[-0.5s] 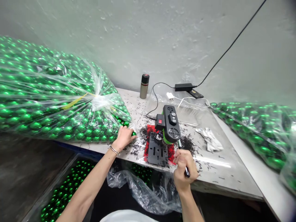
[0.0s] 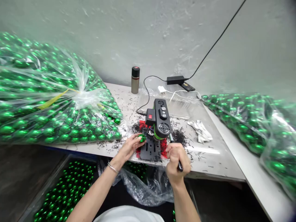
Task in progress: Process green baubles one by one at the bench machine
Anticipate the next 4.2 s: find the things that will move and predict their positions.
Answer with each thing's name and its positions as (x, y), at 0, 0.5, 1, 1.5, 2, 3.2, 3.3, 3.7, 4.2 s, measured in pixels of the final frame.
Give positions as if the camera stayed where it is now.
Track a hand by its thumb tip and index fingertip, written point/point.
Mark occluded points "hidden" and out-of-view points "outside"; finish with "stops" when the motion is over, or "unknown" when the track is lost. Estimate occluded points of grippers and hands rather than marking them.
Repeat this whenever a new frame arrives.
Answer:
shiny green bauble: (142, 138) (151, 145) (153, 144) (153, 144) (145, 178) hidden hidden hidden hidden
shiny green bauble: hidden hidden hidden hidden hidden (146, 144) (147, 144) (151, 144) (152, 145)
black drill press lever: (178, 162) (181, 159) (169, 163) (166, 164) (177, 162) (177, 161) (178, 161) (176, 163) (168, 163)
left hand: (143, 137)/(142, 134) (152, 147)/(152, 141) (154, 147)/(153, 141) (154, 147)/(153, 141) (148, 181)/(148, 166) (149, 144)/(147, 140) (151, 146)/(149, 140) (152, 147)/(152, 141) (153, 147)/(152, 141)
right hand: (172, 150)/(167, 158) (174, 146)/(170, 155) (166, 159)/(161, 162) (164, 158)/(160, 162) (173, 150)/(167, 159) (171, 150)/(166, 158) (172, 149)/(167, 158) (170, 153)/(165, 160) (166, 160)/(160, 161)

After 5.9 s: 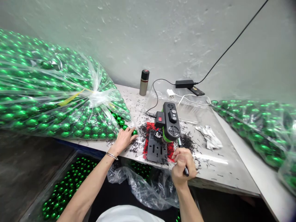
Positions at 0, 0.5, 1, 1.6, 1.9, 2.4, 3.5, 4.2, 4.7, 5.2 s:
shiny green bauble: (135, 132) (141, 134) (157, 145) (159, 146) (160, 146) (159, 147) hidden hidden hidden hidden
shiny green bauble: hidden (130, 126) (130, 126) (130, 126) (130, 126) (130, 126) (134, 126) (155, 143) (159, 146) (159, 146)
black drill press lever: (184, 166) (184, 167) (183, 167) (183, 167) (177, 167) (173, 166) (184, 166) (184, 166) (184, 167) (175, 166)
left hand: (136, 135)/(135, 130) (143, 135)/(142, 129) (157, 147)/(157, 140) (160, 149)/(158, 143) (160, 150)/(159, 143) (161, 150)/(159, 143) (136, 128)/(136, 124) (156, 146)/(155, 140) (161, 150)/(159, 143) (161, 150)/(159, 143)
right hand: (180, 154)/(174, 162) (179, 155)/(174, 163) (178, 155)/(173, 162) (177, 156)/(173, 163) (175, 161)/(169, 164) (172, 161)/(166, 164) (179, 154)/(174, 163) (178, 155)/(173, 162) (178, 157)/(173, 163) (172, 162)/(166, 163)

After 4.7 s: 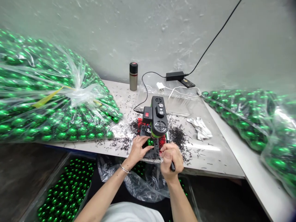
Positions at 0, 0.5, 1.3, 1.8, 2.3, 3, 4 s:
shiny green bauble: (150, 142) (150, 142) (130, 180) (130, 180) (130, 180) hidden hidden
shiny green bauble: hidden hidden hidden (120, 119) (135, 136) (149, 142) (150, 142)
black drill press lever: (172, 162) (165, 160) (175, 157) (173, 160) (173, 159) (172, 160) (163, 161)
left hand: (153, 145)/(151, 138) (153, 146)/(151, 139) (132, 142)/(131, 133) (123, 121)/(122, 118) (137, 135)/(136, 133) (150, 144)/(150, 138) (151, 145)/(151, 138)
right hand: (166, 152)/(162, 158) (161, 157)/(157, 159) (170, 145)/(165, 156) (168, 148)/(163, 157) (168, 147)/(163, 155) (167, 149)/(162, 158) (161, 156)/(157, 159)

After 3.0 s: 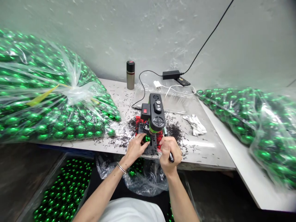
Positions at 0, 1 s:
black drill press lever: (170, 154) (161, 156)
right hand: (165, 144)/(161, 152) (159, 150)/(156, 154)

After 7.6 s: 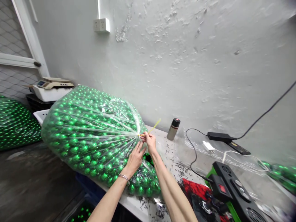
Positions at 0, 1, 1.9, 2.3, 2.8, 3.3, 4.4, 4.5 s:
large clear bag of green baubles with yellow tie: (102, 138) (99, 133) (100, 132) (101, 134) (105, 136) (108, 137) (133, 142) (133, 142)
left hand: (139, 153)/(146, 146) (145, 144)/(144, 141) (147, 160)/(149, 159) (149, 168)/(150, 161) (148, 187)/(148, 176) (149, 190)/(151, 179) (170, 200)/(173, 194) (171, 199)/(174, 191)
right hand: (141, 130)/(140, 132) (136, 158)/(131, 151) unknown

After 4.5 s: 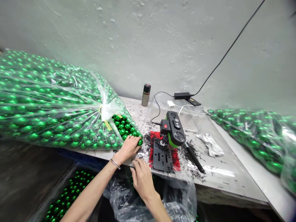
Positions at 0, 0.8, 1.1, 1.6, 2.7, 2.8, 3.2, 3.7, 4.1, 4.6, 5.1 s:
shiny green bauble: (140, 142) (139, 141) (149, 151) (162, 154) (164, 155) (164, 155) (164, 156) (164, 156) (164, 155) hidden hidden
black drill press lever: (196, 160) (196, 160) (196, 160) (196, 160) (196, 160) (197, 161) (184, 172) (183, 173) (186, 171) (191, 167) (190, 168)
left hand: (139, 145)/(141, 140) (137, 139)/(142, 138) (148, 149)/(149, 147) (162, 155)/(162, 149) (165, 158)/(164, 151) (165, 158)/(164, 151) (166, 159)/(164, 152) (166, 159)/(165, 152) (166, 158)/(165, 151) (148, 165)/(148, 156) (139, 136)/(138, 131)
right hand: (134, 167)/(131, 161) (131, 173)/(127, 165) (140, 192)/(136, 182) (159, 208)/(155, 196) (187, 162)/(197, 149) (185, 160)/(188, 148) (182, 164)/(177, 167) (182, 165)/(176, 167) (184, 160)/(179, 166) (187, 155)/(183, 165) (186, 156)/(181, 165)

